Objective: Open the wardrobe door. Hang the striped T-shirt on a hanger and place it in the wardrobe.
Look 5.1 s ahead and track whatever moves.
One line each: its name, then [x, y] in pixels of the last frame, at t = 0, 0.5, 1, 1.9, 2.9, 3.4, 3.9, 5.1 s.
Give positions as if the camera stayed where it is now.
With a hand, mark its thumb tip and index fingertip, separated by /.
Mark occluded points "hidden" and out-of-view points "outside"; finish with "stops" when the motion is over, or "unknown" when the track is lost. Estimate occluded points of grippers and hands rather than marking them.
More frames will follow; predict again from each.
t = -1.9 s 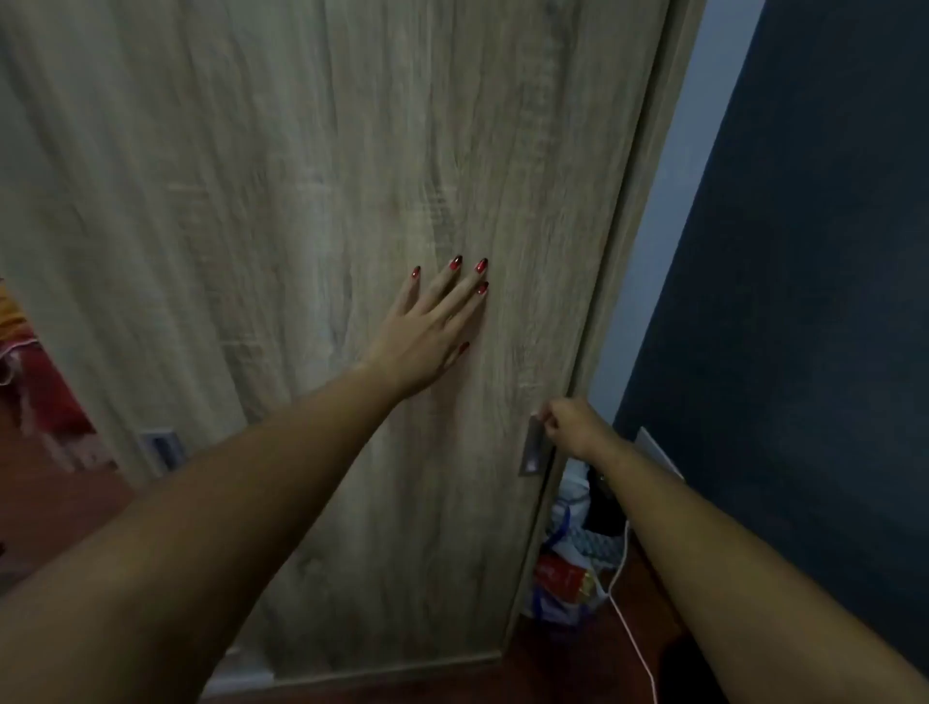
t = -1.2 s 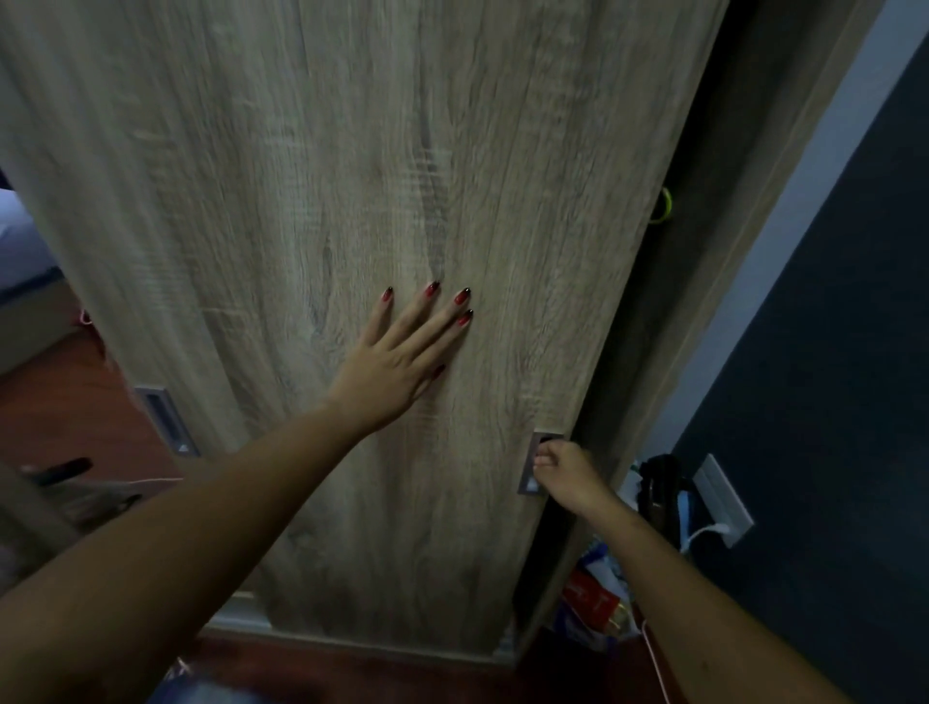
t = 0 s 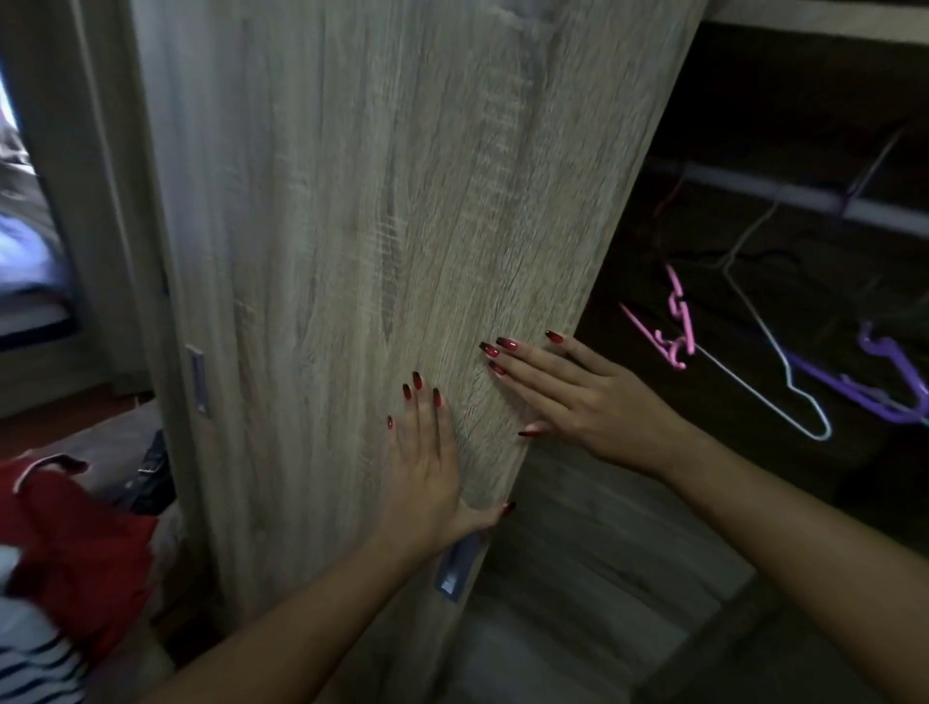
wooden sliding wardrobe door: [363, 290] [330, 293] [348, 303] [334, 224] stops
white and navy striped T-shirt: [29, 646] [29, 646] [29, 646] [29, 646] outside hidden hidden [665, 663]
left hand: [513, 505]/[437, 399] [452, 468]/[383, 375] [448, 465]/[383, 377] outside outside unknown
right hand: [523, 411]/[503, 354] [481, 342]/[457, 298] [480, 347]/[457, 301] [61, 627]/[75, 602] outside outside outside [829, 494]/[833, 471]

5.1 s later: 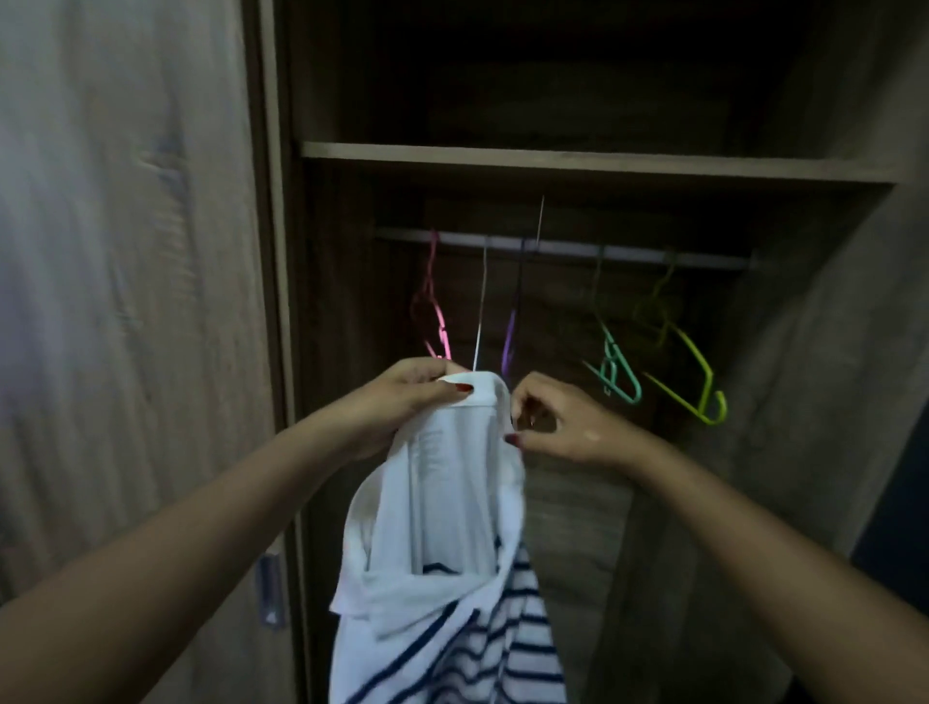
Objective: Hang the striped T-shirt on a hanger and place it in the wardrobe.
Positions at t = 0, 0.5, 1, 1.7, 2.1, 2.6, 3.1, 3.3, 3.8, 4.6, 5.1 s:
white and navy striped T-shirt: [443, 595] [429, 546] [413, 513] [307, 523] [327, 511] [373, 529] [405, 522] [416, 539] [443, 598] [386, 592] [384, 579]
pink plastic hanger: [433, 312] [433, 312] [433, 312] [429, 297] [440, 309] [434, 375] [435, 413] [445, 446] [448, 453] [396, 458] [382, 434]
left hand: [472, 390]/[475, 397] [383, 488]/[417, 430] [323, 385]/[339, 355] [286, 385]/[324, 336] [298, 370]/[325, 340] [369, 390]/[378, 359] [377, 368]/[397, 347] [339, 397]/[364, 375] [390, 441]/[405, 411] [321, 464]/[334, 453] [315, 432]/[337, 426]
right hand: [513, 434]/[514, 419] [510, 365]/[506, 373] [459, 346]/[451, 342] [440, 339]/[433, 319] [451, 375]/[463, 345] [473, 396]/[463, 390] [485, 451]/[471, 458] [497, 471]/[487, 481] [471, 442]/[469, 456] [508, 431]/[501, 444] [503, 457]/[486, 452]

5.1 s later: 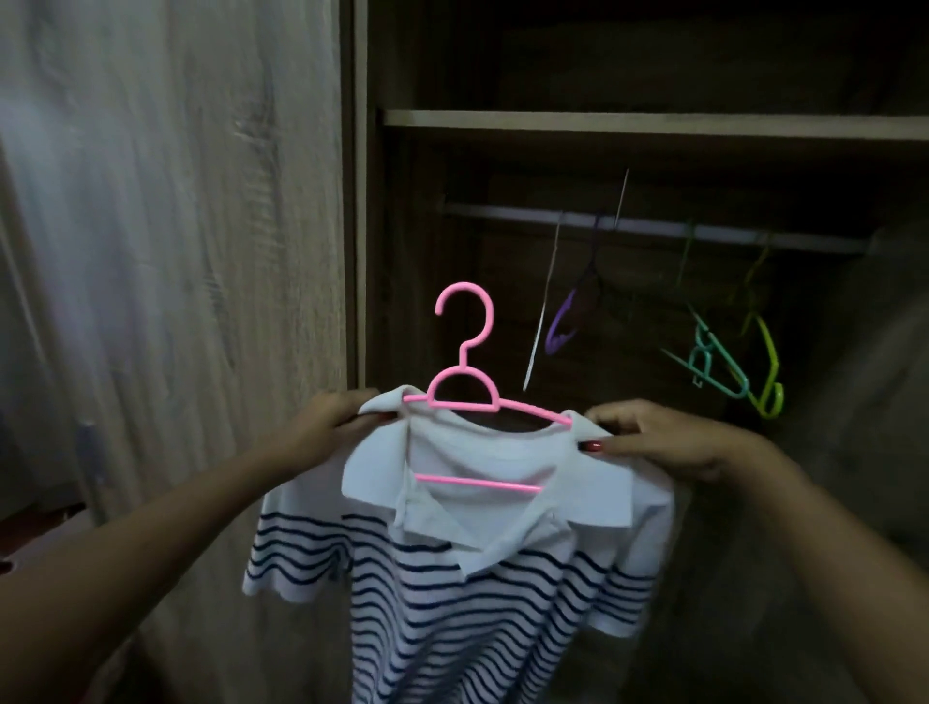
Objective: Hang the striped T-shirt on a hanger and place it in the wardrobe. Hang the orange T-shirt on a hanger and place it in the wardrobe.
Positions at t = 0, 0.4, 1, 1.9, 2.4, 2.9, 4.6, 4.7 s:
white and navy striped T-shirt: [457, 559] [576, 533] [477, 453] [467, 462] [452, 485] stops
orange T-shirt: hidden hidden hidden hidden outside outside [585, 501] [609, 511]
pink plastic hanger: [464, 414] [498, 353] [488, 233] [469, 259] hidden hidden [493, 269] [493, 269]
left hand: [395, 407]/[413, 403] [442, 362]/[444, 376] [408, 343]/[419, 314] [377, 350]/[393, 318] outside outside [542, 439]/[535, 412] [537, 431]/[535, 426]
right hand: [586, 446]/[567, 440] [654, 374]/[594, 366] [484, 267]/[478, 270] [446, 316]/[446, 300] [139, 436]/[124, 428] outside unknown

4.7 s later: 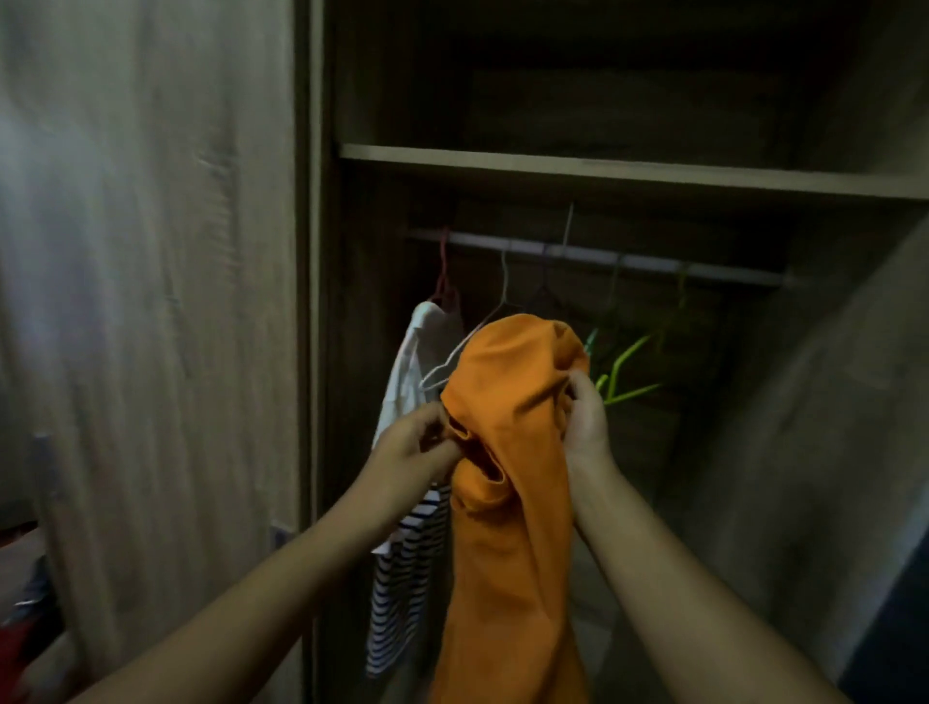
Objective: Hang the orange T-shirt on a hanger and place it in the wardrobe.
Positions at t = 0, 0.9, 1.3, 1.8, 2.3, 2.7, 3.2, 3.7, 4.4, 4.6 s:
orange T-shirt: [511, 508] [410, 467] [429, 522] [462, 538] [413, 530] [391, 520] [399, 466] [364, 467] [400, 509] [429, 520]
white wire hanger: [479, 322] [479, 322] [479, 322] [479, 322] [479, 322] [479, 322] [508, 333] [509, 324] [504, 345] [495, 294]
left hand: [465, 439]/[466, 434] [431, 251]/[443, 262] [408, 319]/[420, 322] [489, 470]/[481, 444] [428, 365]/[438, 382] [415, 409]/[435, 393] [362, 370]/[379, 339] [358, 380]/[383, 335] [395, 405]/[425, 368] [417, 421]/[449, 386]
right hand: [552, 371]/[552, 380] [464, 507]/[462, 474] [478, 460]/[481, 460] [496, 387]/[493, 367] [463, 426]/[465, 411] [473, 453]/[462, 452] [488, 346]/[480, 338] [524, 353]/[524, 322] [541, 359]/[522, 350] [535, 318]/[502, 315]

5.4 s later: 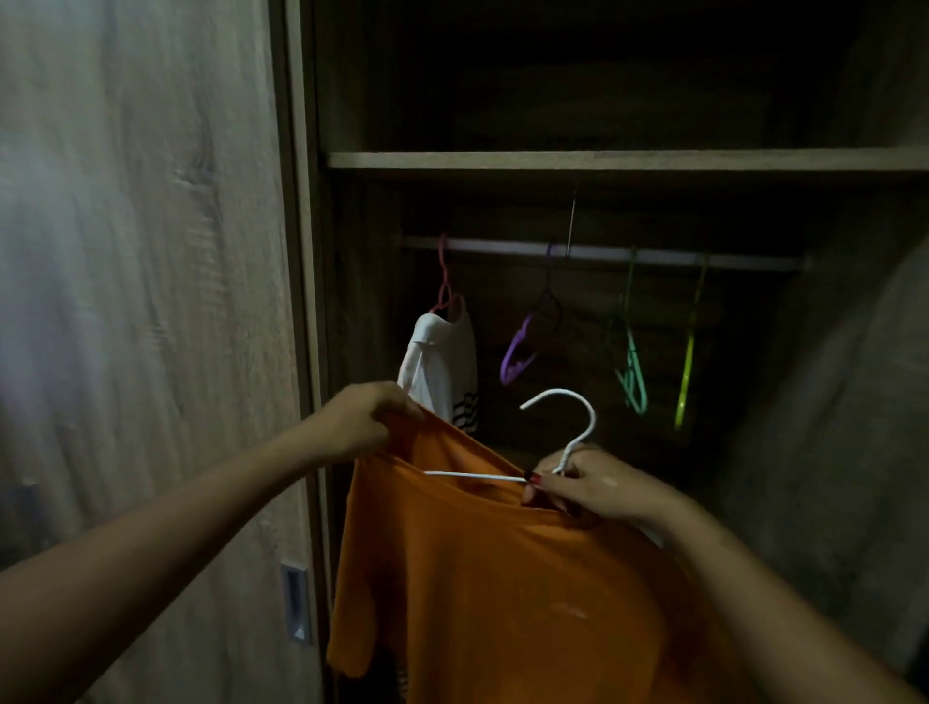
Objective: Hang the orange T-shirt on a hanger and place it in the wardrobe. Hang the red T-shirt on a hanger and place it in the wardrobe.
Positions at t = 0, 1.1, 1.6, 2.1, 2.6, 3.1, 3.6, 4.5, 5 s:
orange T-shirt: [508, 588] [507, 589] [640, 551] [617, 487] [509, 500] [494, 485] [561, 442] stops
white wire hanger: [537, 472] [503, 416] [579, 365] [583, 311] [537, 317] [535, 317] hidden hidden hidden
purple plastic hanger: [528, 334] [528, 334] [528, 334] [482, 319] [446, 313] [461, 340] stops
left hand: [377, 430]/[421, 416] [400, 417]/[402, 437] unknown
right hand: [528, 469]/[526, 496] [615, 458]/[611, 473] [710, 396]/[695, 415] [616, 328]/[607, 337] [527, 348]/[527, 351] [484, 375]/[479, 363] [94, 538]/[76, 548] outside outside

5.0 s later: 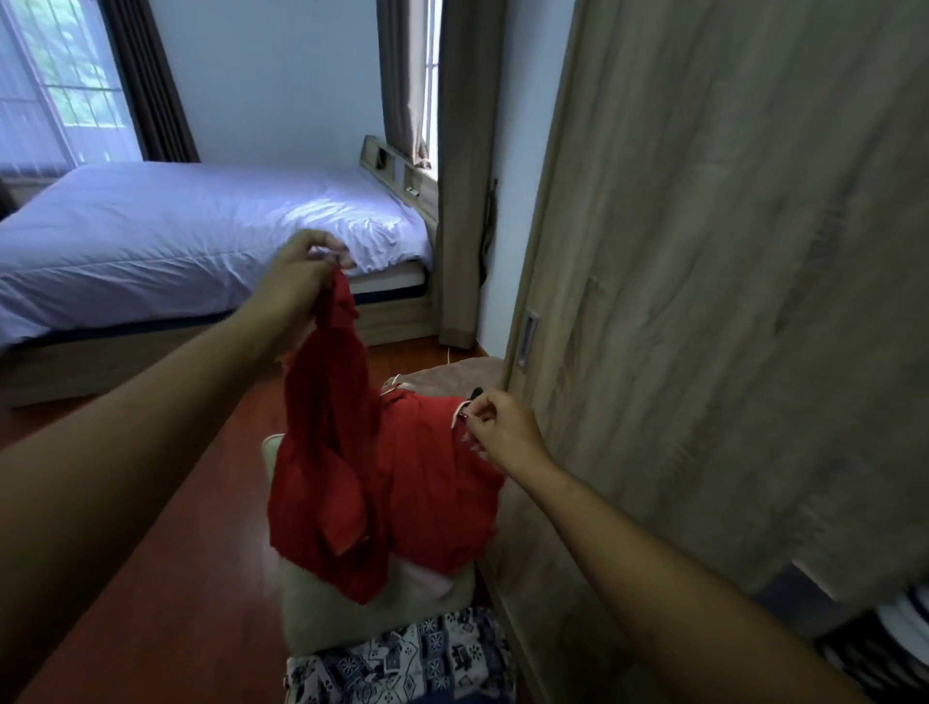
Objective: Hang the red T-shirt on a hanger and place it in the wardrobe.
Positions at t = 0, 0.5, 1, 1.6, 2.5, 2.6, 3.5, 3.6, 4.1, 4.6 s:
red collared T-shirt: [331, 457] hidden hidden outside outside outside hidden hidden hidden outside
left hand: [331, 283]/[345, 255] outside outside outside outside outside outside outside outside outside
right hand: [468, 413]/[466, 416] [867, 425]/[840, 346] unknown

